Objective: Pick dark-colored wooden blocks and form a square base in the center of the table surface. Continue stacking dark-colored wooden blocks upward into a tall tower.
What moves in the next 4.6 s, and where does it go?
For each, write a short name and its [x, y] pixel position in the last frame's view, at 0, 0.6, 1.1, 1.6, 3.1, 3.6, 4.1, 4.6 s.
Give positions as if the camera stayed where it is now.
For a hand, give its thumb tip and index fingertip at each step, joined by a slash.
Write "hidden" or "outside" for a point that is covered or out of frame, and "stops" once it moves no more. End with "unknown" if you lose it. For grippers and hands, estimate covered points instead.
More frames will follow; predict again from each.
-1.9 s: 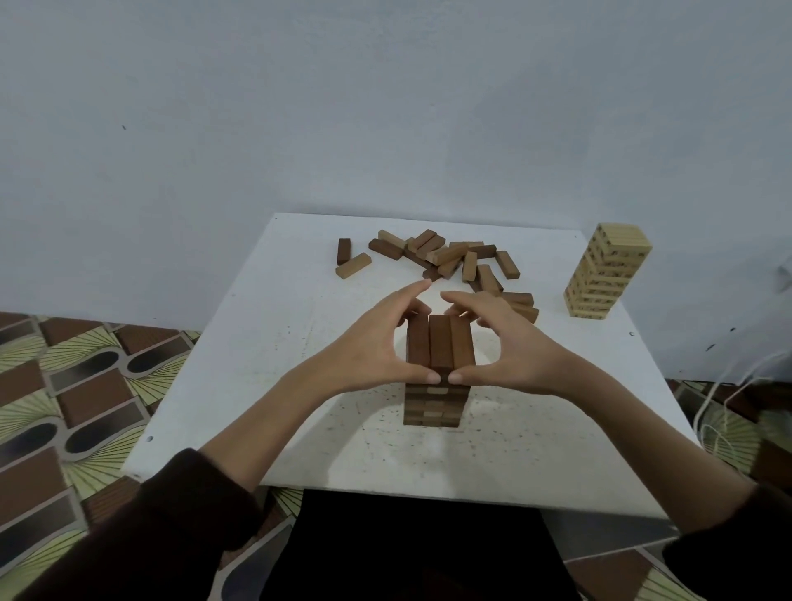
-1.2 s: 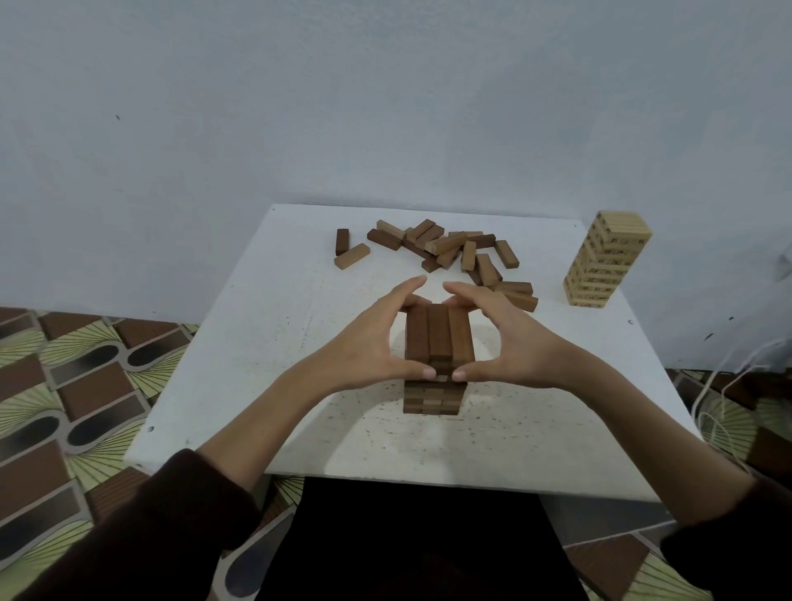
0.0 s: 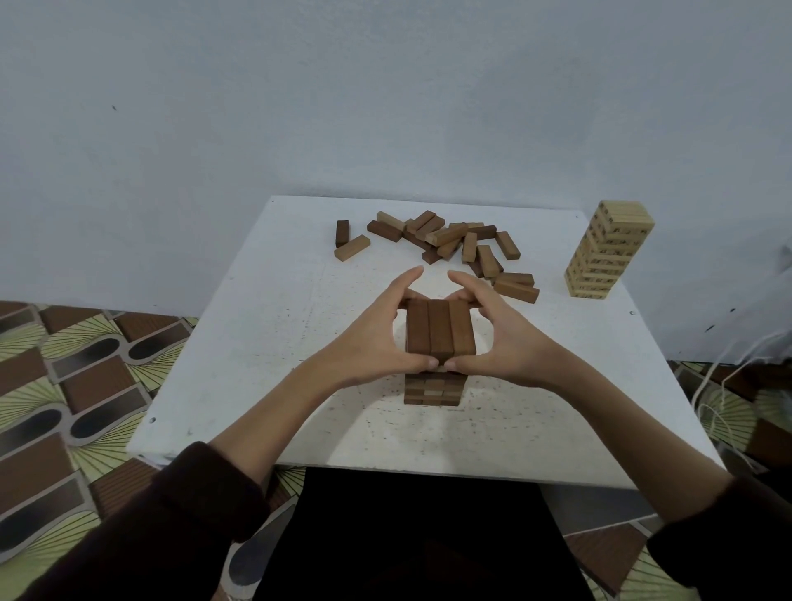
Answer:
row of three wooden blocks, dark with a tan middle: [353, 248] [353, 248] [353, 248] [353, 248] [382, 256] [406, 279] stops
right hand: [439, 363]/[446, 272] [475, 294]/[456, 282] [481, 301]/[454, 294] [497, 305]/[474, 304] [434, 275]/[409, 264] [415, 304]/[417, 255] stops

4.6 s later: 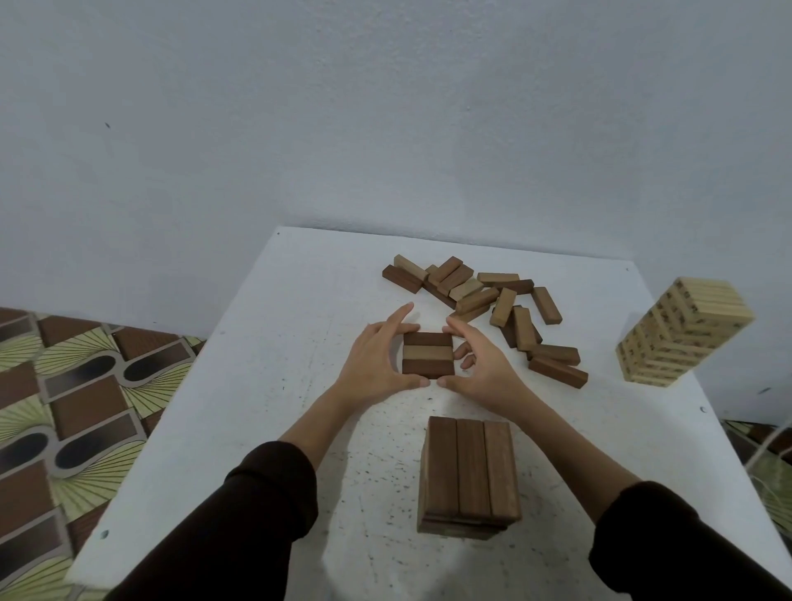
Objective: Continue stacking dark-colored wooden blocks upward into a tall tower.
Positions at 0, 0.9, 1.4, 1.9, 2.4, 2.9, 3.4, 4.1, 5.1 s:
row of three wooden blocks, dark with a tan middle: [428, 353] [436, 335] [472, 439] [477, 460] stops
left hand: [434, 376]/[411, 300] [428, 367]/[390, 274] [461, 488]/[418, 333] [463, 504]/[427, 360] [479, 528]/[436, 360] [475, 515]/[437, 364] [414, 505]/[432, 382] [430, 540]/[431, 389] [473, 518]/[438, 361]
right hand: [435, 377]/[445, 318] [446, 363]/[460, 284] [482, 477]/[492, 370] [488, 505]/[495, 385] [474, 506]/[491, 382] [473, 501]/[492, 386] [557, 463]/[521, 388] [548, 478]/[506, 399] [471, 504]/[497, 377]

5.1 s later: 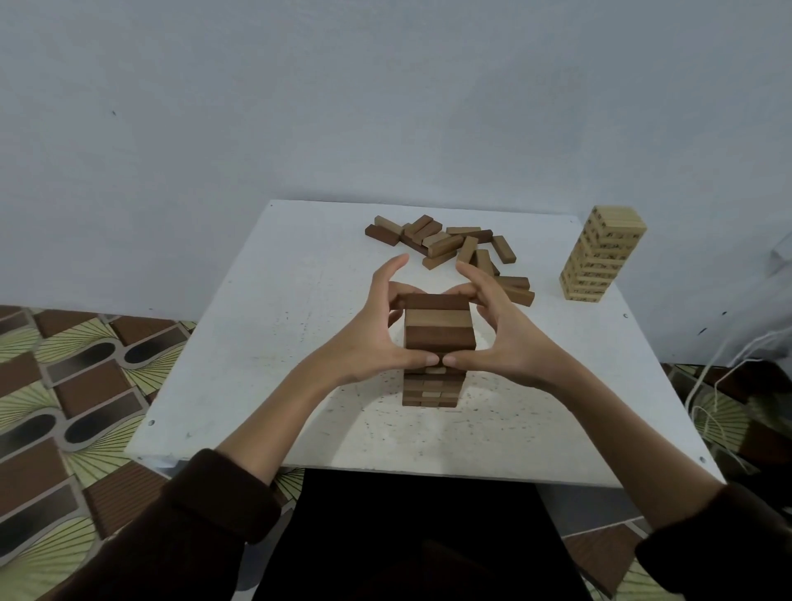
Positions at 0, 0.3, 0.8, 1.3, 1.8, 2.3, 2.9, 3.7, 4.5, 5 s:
row of three mixed brown wooden blocks: hidden hidden hidden hidden [485, 297] [451, 278] [437, 288] [426, 294] [426, 290] [433, 235]
left hand: [439, 359]/[410, 258] [439, 359]/[408, 260] [393, 297]/[409, 282] [395, 304]/[405, 297] [382, 297]/[388, 298] [418, 297]/[425, 279] [425, 307]/[443, 271] [422, 320]/[424, 291] [427, 312]/[423, 260] [430, 266]/[423, 190]
right hand: [439, 356]/[453, 264] [437, 358]/[451, 266] [486, 291]/[459, 281] [495, 301]/[466, 292] [500, 296]/[485, 288] [516, 294]/[515, 278] [458, 283]/[461, 278] [427, 315]/[432, 277] [423, 313]/[428, 261] [438, 267]/[439, 194]

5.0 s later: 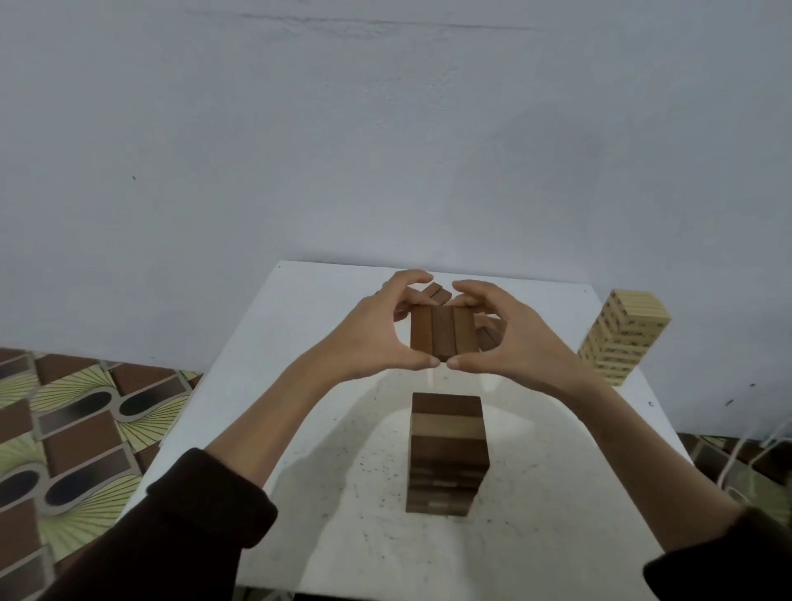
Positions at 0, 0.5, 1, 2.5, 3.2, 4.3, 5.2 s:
row of three mixed brown wooden blocks: [443, 331] [448, 423] stops
left hand: [439, 363]/[433, 280] [443, 459]/[440, 352] [442, 465]/[437, 352] [384, 389]/[413, 368] [401, 416]/[423, 378] [411, 368]/[412, 359] [452, 348]/[450, 335]
right hand: [448, 365]/[451, 290] [449, 457]/[452, 361] [452, 468]/[456, 361] [507, 398]/[480, 365] [501, 410]/[468, 389] [481, 355]/[483, 331] [470, 351]/[474, 323]

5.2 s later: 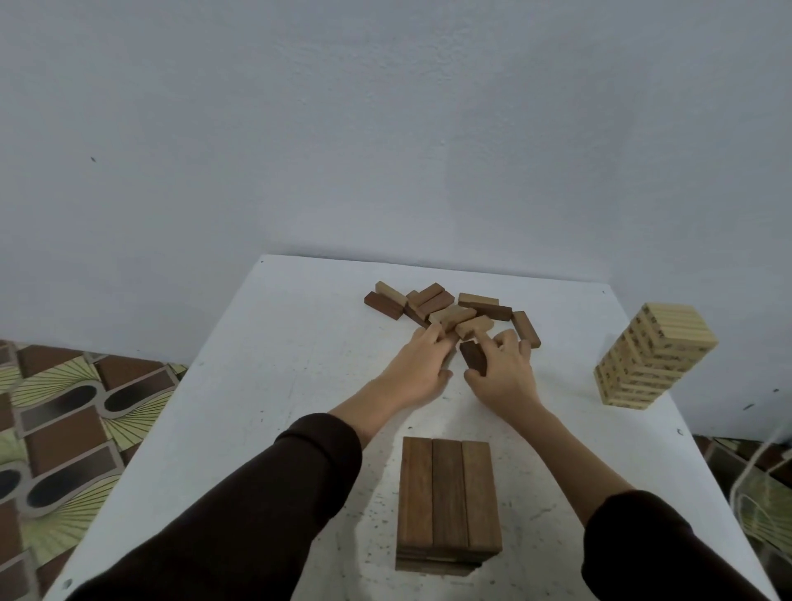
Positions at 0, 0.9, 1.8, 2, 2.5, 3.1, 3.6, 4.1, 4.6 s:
row of three dark wooden blocks: [473, 356] [439, 371] [440, 381] [435, 385] [431, 384] [432, 383] [432, 384] [439, 366] [453, 418]
left hand: [453, 363]/[450, 347] [446, 407]/[436, 337] [451, 419]/[435, 335] [441, 415]/[436, 338] [428, 409]/[406, 334] [426, 409]/[407, 339] [425, 409]/[405, 338] [426, 392]/[406, 307] [423, 450]/[405, 334]
right hand: [473, 366]/[478, 332] [448, 408]/[445, 348] [430, 403]/[447, 342] [438, 406]/[461, 344] [443, 410]/[457, 349] [435, 407]/[451, 350] [440, 410]/[448, 344] [450, 396]/[454, 316] [467, 467]/[469, 347]

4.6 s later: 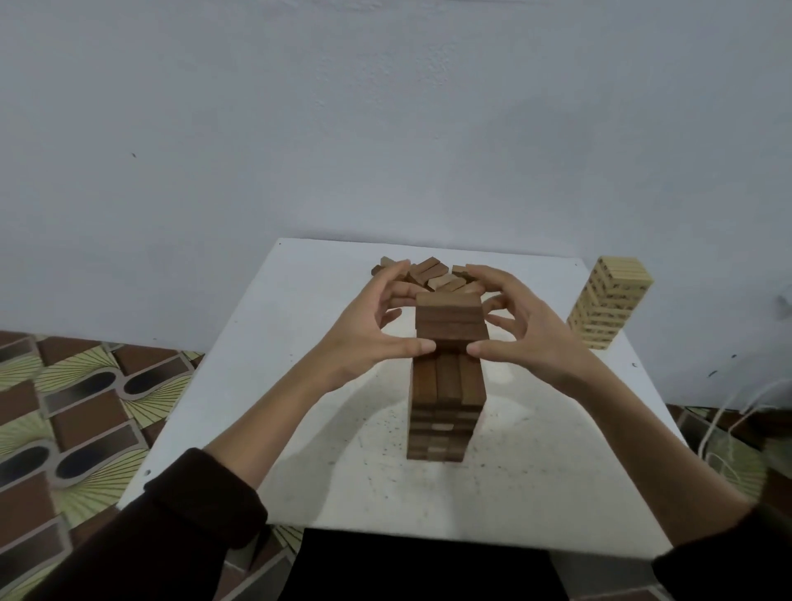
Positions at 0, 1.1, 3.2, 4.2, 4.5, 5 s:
row of three dark wooden blocks: [450, 317] [450, 360] stops
left hand: [428, 347]/[412, 269] [446, 402]/[420, 293] [457, 385]/[402, 303] [463, 394]/[411, 302] [393, 332]/[412, 317] unknown
right hand: [461, 349]/[461, 270] [454, 401]/[456, 306] [465, 367]/[475, 314] [450, 396]/[468, 307] [500, 341]/[481, 327] unknown

